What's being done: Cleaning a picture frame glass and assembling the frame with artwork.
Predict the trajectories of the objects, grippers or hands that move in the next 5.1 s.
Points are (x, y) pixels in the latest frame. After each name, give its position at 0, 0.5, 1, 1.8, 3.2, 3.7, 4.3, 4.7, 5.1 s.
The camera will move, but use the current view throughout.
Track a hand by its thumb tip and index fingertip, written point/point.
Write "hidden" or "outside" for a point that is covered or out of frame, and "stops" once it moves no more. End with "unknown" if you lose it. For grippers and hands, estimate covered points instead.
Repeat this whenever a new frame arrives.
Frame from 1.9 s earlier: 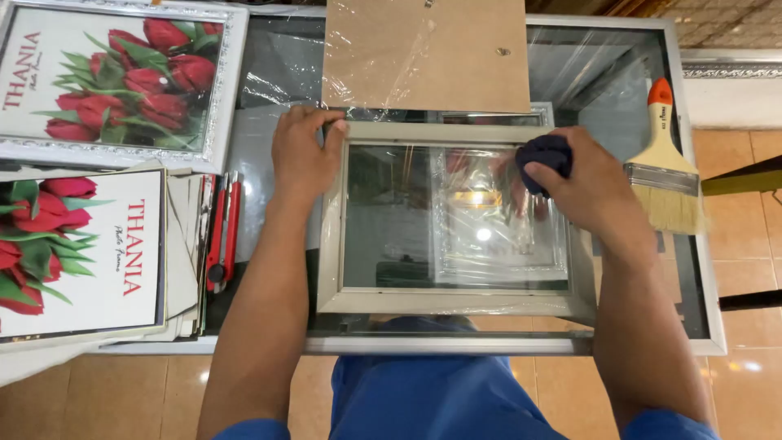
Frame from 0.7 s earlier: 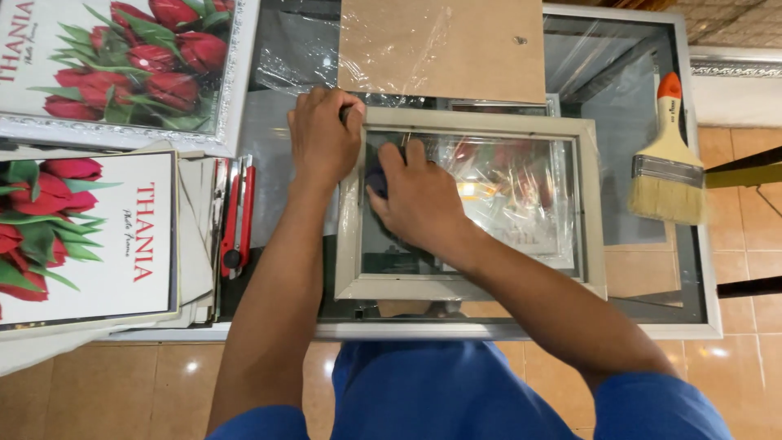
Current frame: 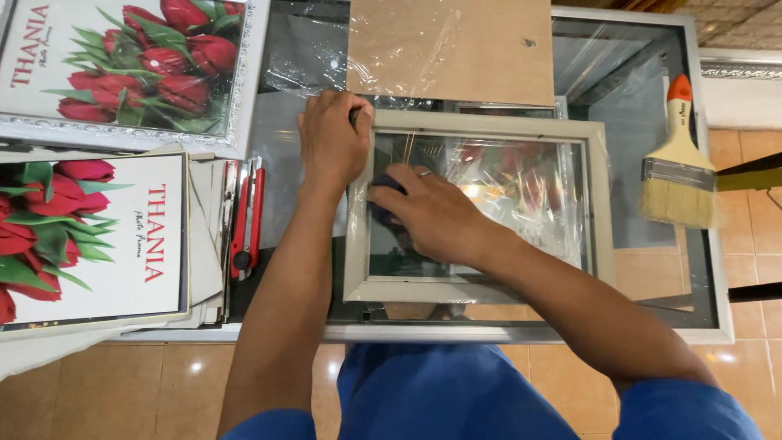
dark blue cleaning cloth: (387, 198) (537, 229) (507, 236) (538, 251) (461, 206) (388, 174) (460, 170) (382, 176) (399, 168)
right hand: (393, 216)/(375, 196) (542, 247)/(523, 227) (535, 248)/(492, 240) (571, 267)/(527, 261) (461, 230)/(448, 192) (379, 182)/(403, 162) (451, 174)/(470, 163) (386, 193)/(376, 162) (392, 180)/(403, 156)

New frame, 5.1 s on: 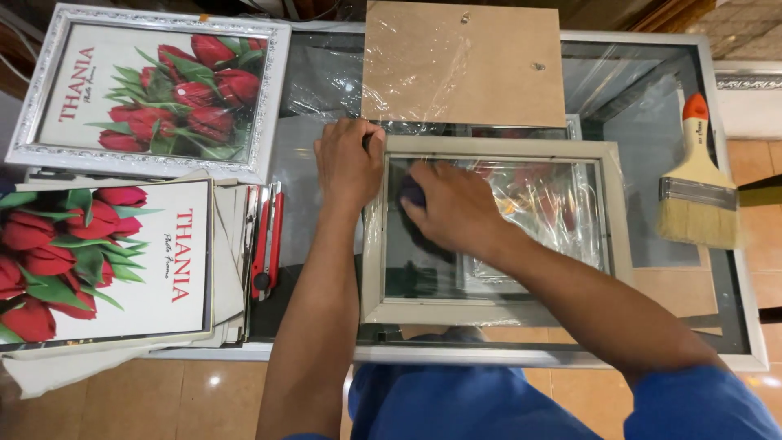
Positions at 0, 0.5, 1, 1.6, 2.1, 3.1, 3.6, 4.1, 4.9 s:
dark blue cleaning cloth: (413, 193) (563, 174) (591, 285) (410, 266) (562, 232) (482, 212) (549, 209) (400, 189) (401, 176)
right hand: (407, 204)/(417, 181) (561, 181)/(572, 166) (598, 313)/(575, 275) (410, 290)/(399, 261) (547, 238)/(577, 226) (469, 220)/(497, 209) (537, 210)/(563, 200) (396, 200)/(418, 181) (395, 188)/(421, 172)

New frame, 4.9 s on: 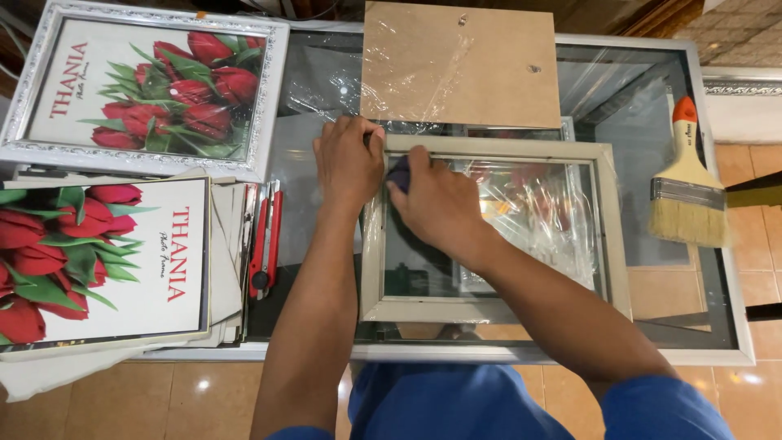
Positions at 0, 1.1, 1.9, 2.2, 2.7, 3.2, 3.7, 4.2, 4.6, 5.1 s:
dark blue cleaning cloth: (400, 176) (495, 221) (494, 203) (562, 201) (484, 212) (415, 176) (582, 186) (576, 171) stops
right hand: (394, 188)/(419, 172) (488, 227)/(507, 208) (486, 210)/(509, 198) (549, 209)/(583, 203) (478, 219)/(498, 200) (409, 186)/(434, 165) (578, 185)/(599, 174) (569, 174)/(586, 160) (561, 168)/(581, 159) (565, 166)/(583, 157)

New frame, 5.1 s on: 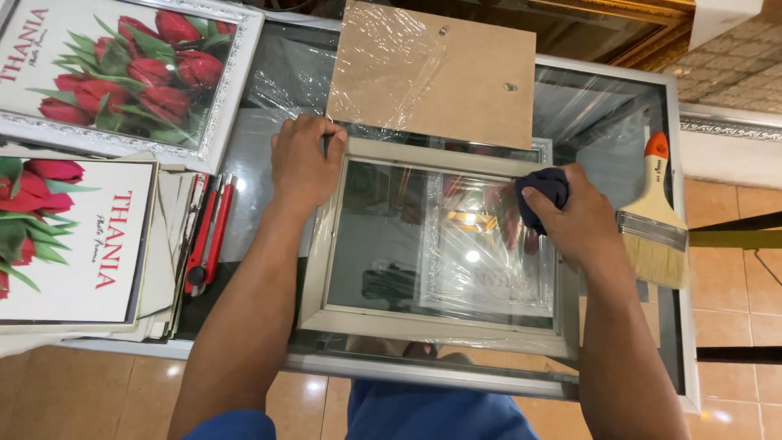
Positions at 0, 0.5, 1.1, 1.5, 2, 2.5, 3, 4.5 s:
dark blue cleaning cloth: (540, 196) (542, 195) (544, 196) (492, 194) (441, 200) (376, 214) (541, 260) (529, 244)
right hand: (529, 190)/(550, 183) (535, 198)/(551, 184) (537, 198)/(555, 185) (476, 201)/(502, 186) (429, 207)/(458, 196) (361, 225)/(393, 211) (532, 264)/(564, 255) (517, 243)/(554, 238)

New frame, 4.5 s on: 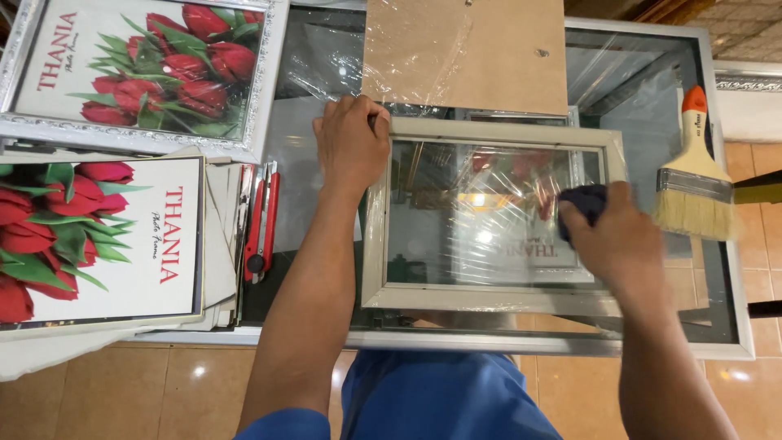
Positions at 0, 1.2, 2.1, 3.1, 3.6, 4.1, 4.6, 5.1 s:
dark blue cleaning cloth: (582, 208) (437, 188) (531, 184) (582, 177) (473, 188) (442, 175) (591, 193) (399, 158)
right hand: (570, 208)/(606, 200) (429, 198)/(453, 179) (509, 185)/(542, 175) (572, 174)/(615, 173) (464, 193)/(482, 173) (431, 181)/(461, 169) (584, 189)/(612, 182) (394, 169)/(411, 154)

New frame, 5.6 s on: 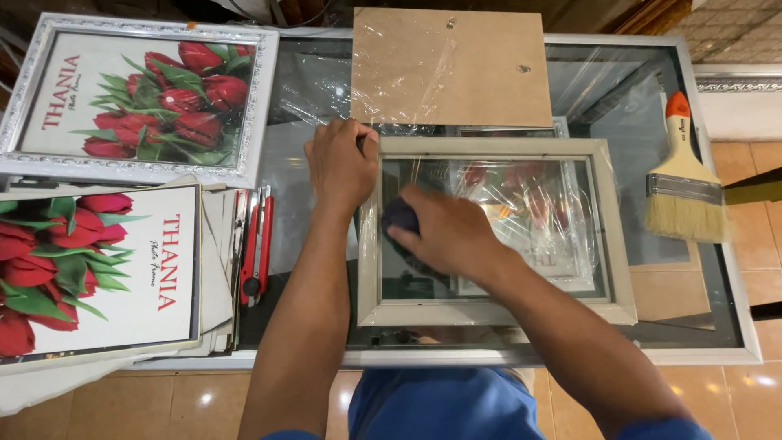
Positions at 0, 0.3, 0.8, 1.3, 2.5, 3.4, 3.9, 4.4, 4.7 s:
dark blue cleaning cloth: (400, 218) (426, 176) (520, 182) (536, 195) (390, 186) (527, 262) (538, 266) (404, 228) (538, 223)
right hand: (395, 231)/(404, 209) (417, 186)/(435, 168) (514, 186)/(534, 167) (525, 198)/(551, 193) (384, 197)/(411, 176) (540, 286)/(502, 252) (545, 297)/(515, 255) (415, 250)/(393, 220) (538, 241)/(534, 197)

